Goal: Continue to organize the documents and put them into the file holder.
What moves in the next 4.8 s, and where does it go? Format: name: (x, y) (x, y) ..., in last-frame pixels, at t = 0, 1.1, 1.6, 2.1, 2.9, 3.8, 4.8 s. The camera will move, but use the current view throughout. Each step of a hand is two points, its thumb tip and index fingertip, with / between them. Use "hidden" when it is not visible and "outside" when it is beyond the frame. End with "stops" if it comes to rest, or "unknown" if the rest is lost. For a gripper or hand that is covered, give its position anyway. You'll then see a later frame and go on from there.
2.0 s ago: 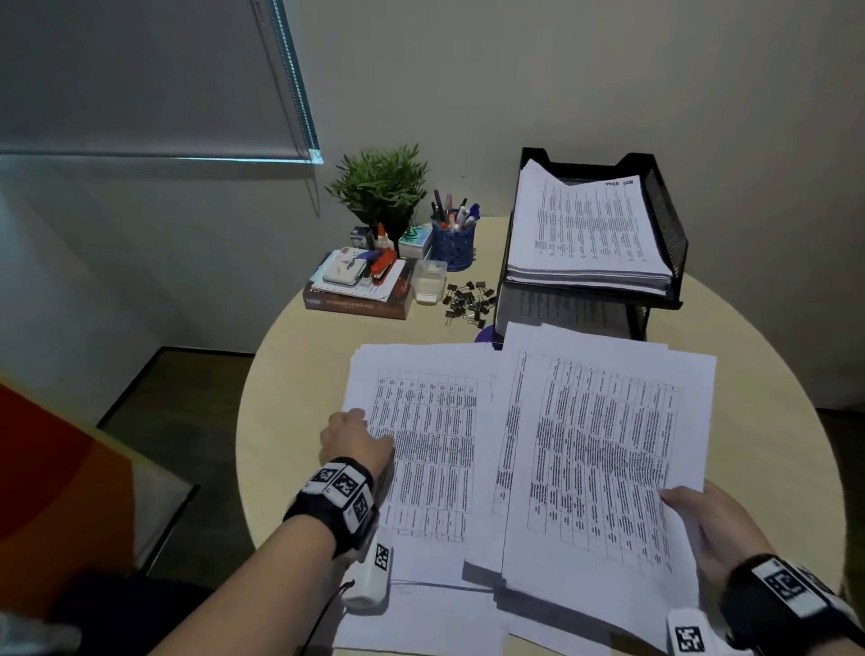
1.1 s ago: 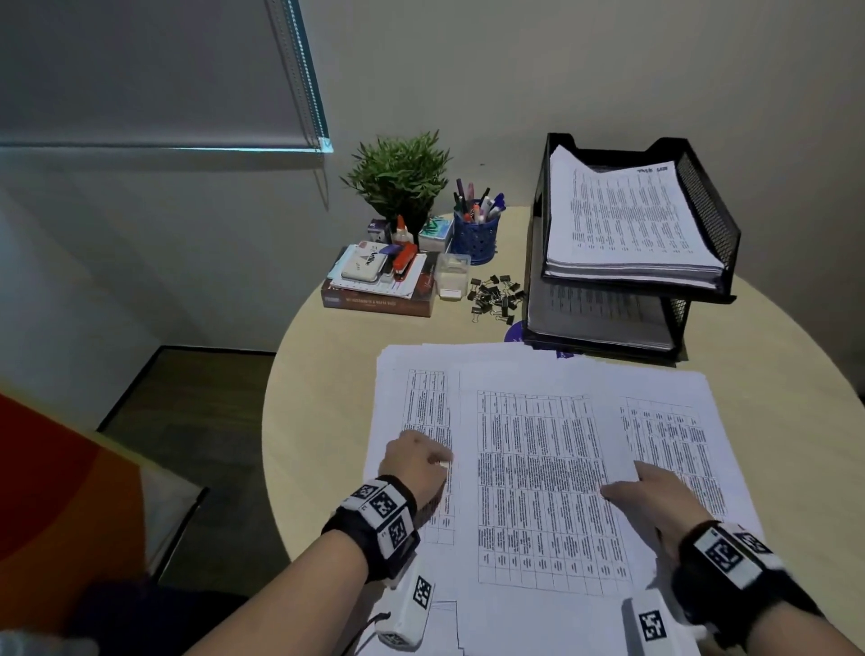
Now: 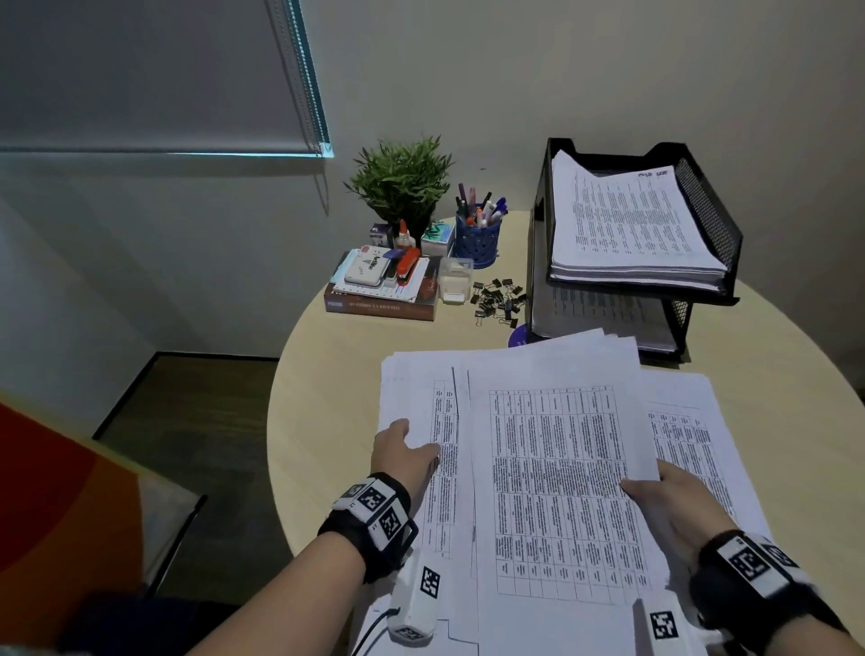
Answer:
stack of printed sheets: (557, 480) (528, 437) (543, 364) (542, 360) (538, 354) (591, 423) (608, 325)
left hand: (437, 441)/(409, 423) (476, 416)/(469, 398) (495, 352)/(476, 311) (497, 340)/(479, 303) (491, 362)/(458, 354) (504, 513)/(514, 501) (543, 327)/(545, 322)
right hand: (622, 483)/(619, 474) (593, 431)/(585, 410) (597, 355)/(602, 333) (606, 337)/(621, 312) (565, 378)/(577, 362) (619, 457)/(624, 451) (659, 343)/(668, 344)

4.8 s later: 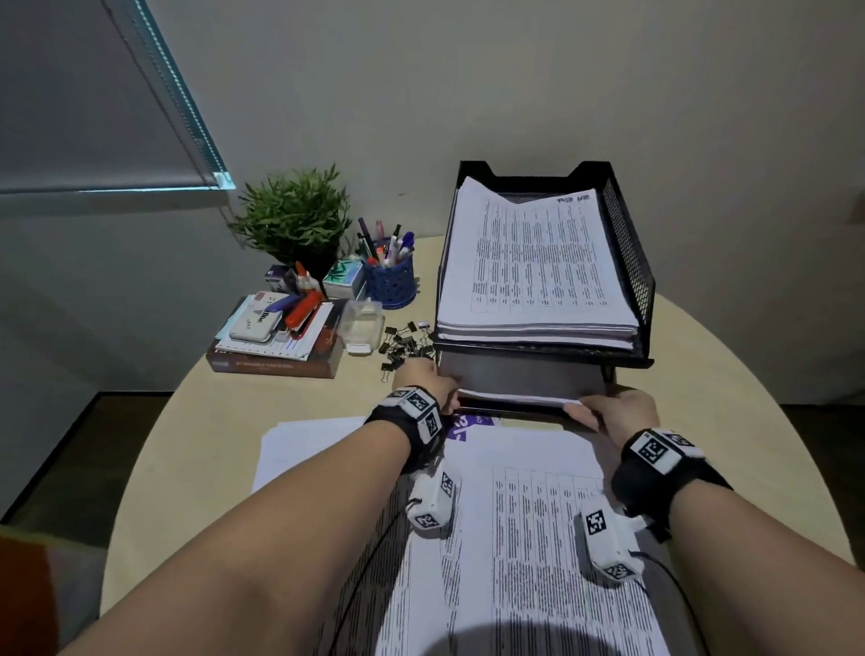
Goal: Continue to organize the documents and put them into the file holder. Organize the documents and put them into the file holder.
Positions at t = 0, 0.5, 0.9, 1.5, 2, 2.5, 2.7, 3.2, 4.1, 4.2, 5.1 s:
stack of printed sheets: (426, 561) (426, 561) (426, 561) (426, 561) (426, 561) (426, 561) (426, 561) (356, 571) (439, 542) (435, 545) (383, 540)
left hand: (448, 386)/(444, 385) (427, 451)/(417, 453) (333, 532)/(319, 507) (283, 562)/(246, 518) (281, 566)/(251, 542) (279, 569)/(250, 514) (285, 564)/(267, 518) (306, 569)/(297, 530) (338, 554)/(323, 531) (355, 572)/(339, 550) (302, 560)/(297, 544)
right hand: (578, 402)/(586, 405) (590, 470)/(604, 482) (524, 575)/(550, 543) (461, 608)/(505, 559) (465, 590)/(516, 545) (502, 580)/(510, 605) (465, 588)/(487, 577) (454, 609)/(457, 611) (514, 611)/(503, 579) (510, 610)/(497, 580) (675, 622)/(667, 604)

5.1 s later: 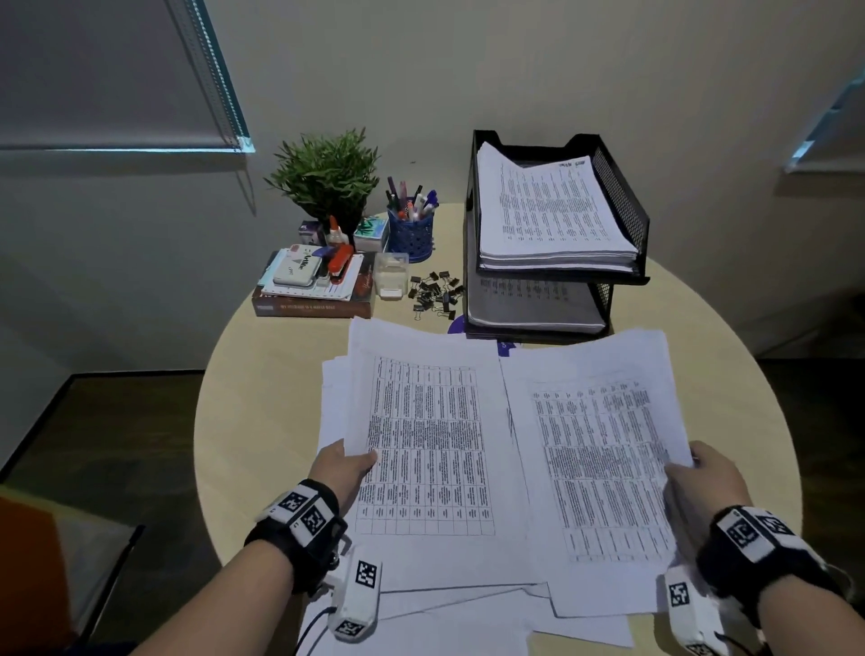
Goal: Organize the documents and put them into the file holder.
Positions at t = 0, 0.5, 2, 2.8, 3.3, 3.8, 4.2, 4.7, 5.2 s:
stack of printed sheets: (430, 446) (433, 450) (497, 464) (498, 357) (506, 372) (509, 362) (511, 359) (525, 400) (557, 418)
left hand: (377, 452)/(364, 447) (378, 457)/(372, 445) (441, 481)/(432, 456) (452, 340)/(427, 304) (460, 342)/(446, 302) (470, 352)/(450, 319) (482, 368)/(425, 370) (497, 423)/(461, 411) (478, 495)/(496, 464)
right hand: (670, 468)/(662, 459) (691, 471)/(677, 464) (530, 468)/(558, 459) (545, 357)/(563, 318) (568, 346)/(577, 315) (539, 367)/(561, 339) (532, 395)/(544, 398) (560, 451)/(571, 442) (590, 464)/(585, 444)

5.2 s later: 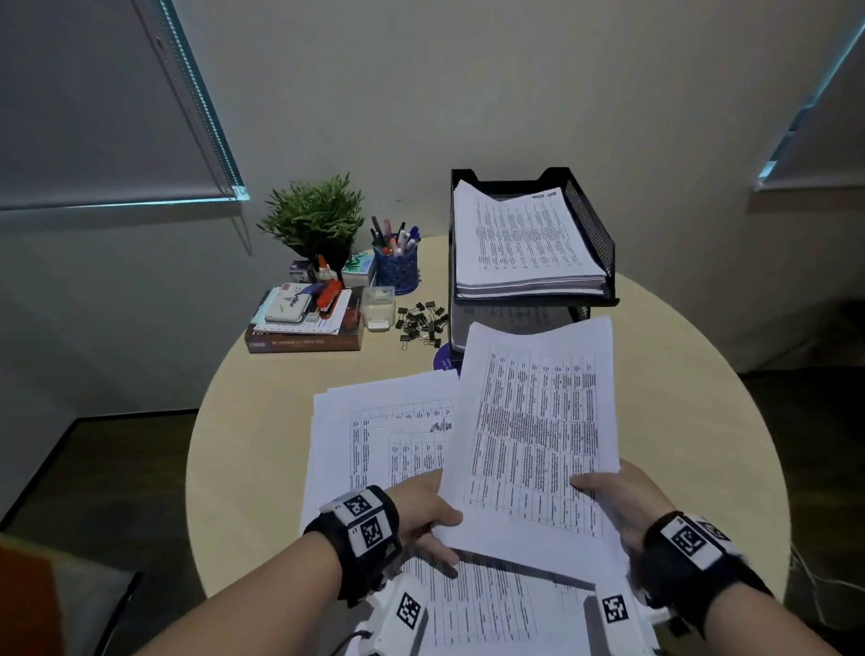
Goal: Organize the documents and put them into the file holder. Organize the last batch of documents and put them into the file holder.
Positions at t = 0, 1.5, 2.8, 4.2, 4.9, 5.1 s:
stack of printed sheets: (535, 440) (516, 329) stops
printed sheet with handwritten heading: (453, 568) (453, 568) (455, 502) (515, 234) (515, 242) (515, 242)
stack of printed sheets: (354, 446) (354, 446) (354, 446) (418, 485) (411, 498) (430, 500)
left hand: (460, 521)/(478, 488) (444, 389)/(431, 385) (401, 505)/(405, 484) (365, 474)/(328, 453) (336, 485)/(330, 482) (341, 510)/(323, 507)
right hand: (572, 485)/(568, 465) (565, 411)/(569, 408) (525, 500)/(529, 492) (574, 262)/(582, 266) (534, 444)/(556, 420) (533, 486)/(575, 468)

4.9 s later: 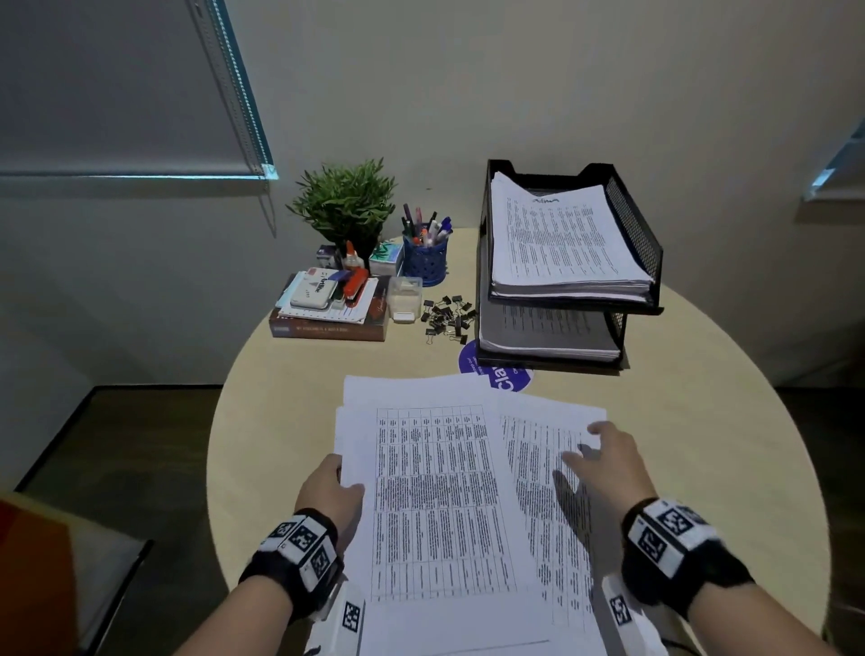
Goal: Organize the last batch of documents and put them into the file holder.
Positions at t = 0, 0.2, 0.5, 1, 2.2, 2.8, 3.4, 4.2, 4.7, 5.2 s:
stack of printed sheets: (432, 498) (452, 502) (493, 525) (521, 536) (527, 541) (511, 539) (502, 532) (514, 361) (524, 363) (535, 355)
left hand: (357, 479)/(351, 475) (362, 504)/(345, 501) (409, 515)/(378, 528) (368, 501)/(356, 519) (401, 511)/(419, 472) (403, 499)/(395, 492) (440, 500)/(418, 485) (446, 357)/(432, 328) (477, 368)/(455, 334) (480, 340)/(462, 304)
right hand: (564, 453)/(587, 430) (560, 496)/(603, 480) (538, 515)/(572, 528) (617, 538)/(629, 540) (585, 532)/(610, 516) (571, 527)/(595, 524) (554, 510)/(580, 508) (570, 381)/(580, 360) (578, 367)/(596, 342) (585, 365)/(604, 343)

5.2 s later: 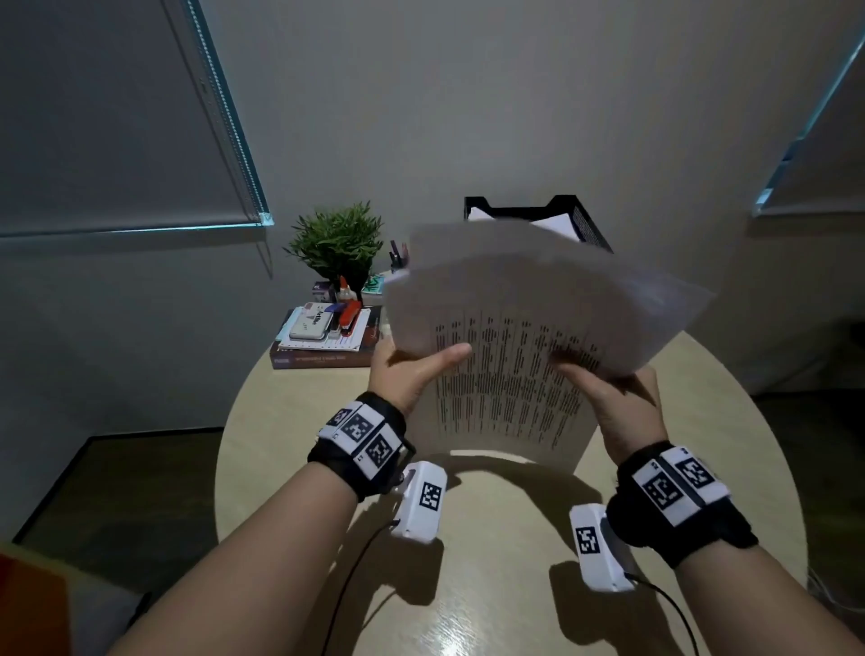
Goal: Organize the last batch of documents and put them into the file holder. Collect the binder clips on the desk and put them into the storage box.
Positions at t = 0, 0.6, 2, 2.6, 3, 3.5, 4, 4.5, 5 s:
stack of printed sheets: (511, 358) (508, 381) (514, 385) (536, 451) (545, 440) (535, 359) stops
left hand: (463, 349)/(446, 320) (468, 339)/(447, 305) (478, 418)/(449, 404) (492, 507)/(477, 489) (472, 527)/(490, 492) (478, 389)/(484, 367) (472, 363)/(470, 357) (426, 370)/(428, 371) (429, 346)/(428, 338)
right hand: (554, 363)/(567, 344) (597, 310)/(608, 243) (535, 425)/(548, 420) (568, 512)/(569, 491) (576, 492)/(574, 472) (598, 389)/(587, 372) (593, 357)/(588, 349) (522, 367)/(531, 374) (443, 384)/(448, 363)

